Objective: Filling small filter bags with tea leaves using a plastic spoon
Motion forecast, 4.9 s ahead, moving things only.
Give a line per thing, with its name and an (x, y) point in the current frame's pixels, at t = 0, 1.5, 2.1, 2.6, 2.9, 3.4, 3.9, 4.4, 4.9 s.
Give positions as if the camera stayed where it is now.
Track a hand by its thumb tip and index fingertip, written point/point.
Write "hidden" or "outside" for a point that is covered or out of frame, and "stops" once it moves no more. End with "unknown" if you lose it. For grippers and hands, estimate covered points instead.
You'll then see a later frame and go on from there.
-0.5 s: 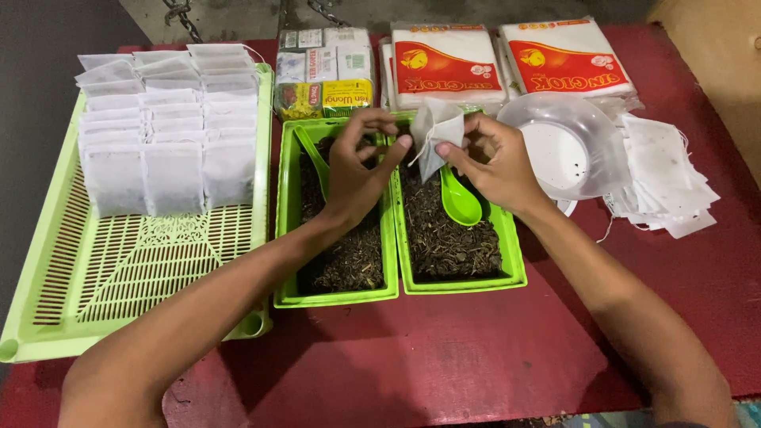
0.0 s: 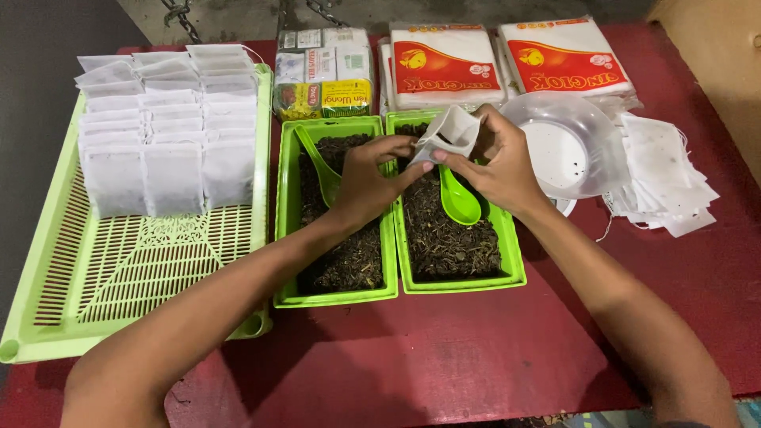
white filter bag with tea leaves: (447, 136) (423, 140) (420, 131) (428, 132) (428, 133) (432, 165) (422, 123) (436, 141) (433, 164)
left hand: (428, 165)/(418, 143) (404, 142)/(410, 132) (399, 129)/(393, 130) (417, 144)/(405, 123) (425, 155)/(419, 140) (420, 155)/(417, 121) (397, 122)/(400, 130) (432, 156)/(431, 134) (432, 155)/(435, 150)
right hand: (432, 153)/(462, 136) (435, 158)/(437, 143) (429, 157)/(429, 146) (438, 151)/(447, 154) (435, 149)/(444, 140) (437, 163)/(430, 137) (451, 134)/(445, 149) (435, 159)/(433, 157) (439, 150)/(432, 138)

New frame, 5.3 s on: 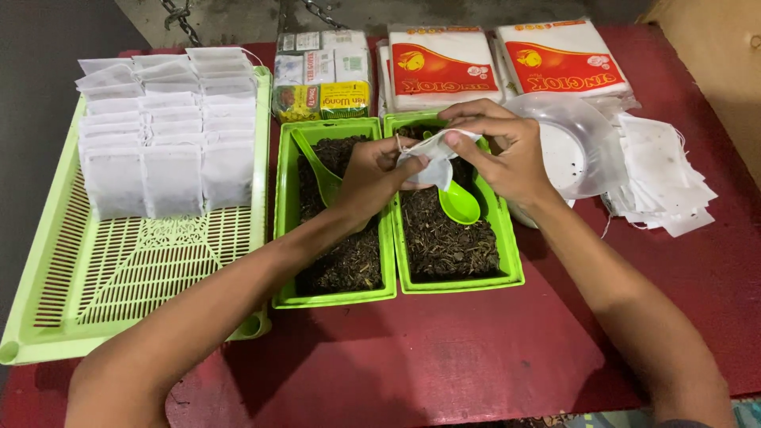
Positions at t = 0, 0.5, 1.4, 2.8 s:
white filter bag with tea leaves: (432, 158) (440, 147) (437, 138) (409, 135)
left hand: (428, 158)/(429, 150) (437, 160)/(436, 150) (416, 136)/(400, 116) (395, 123)/(392, 115)
right hand: (442, 137)/(443, 136) (443, 144)/(444, 116) (453, 129)/(458, 135) (442, 158)/(445, 122)

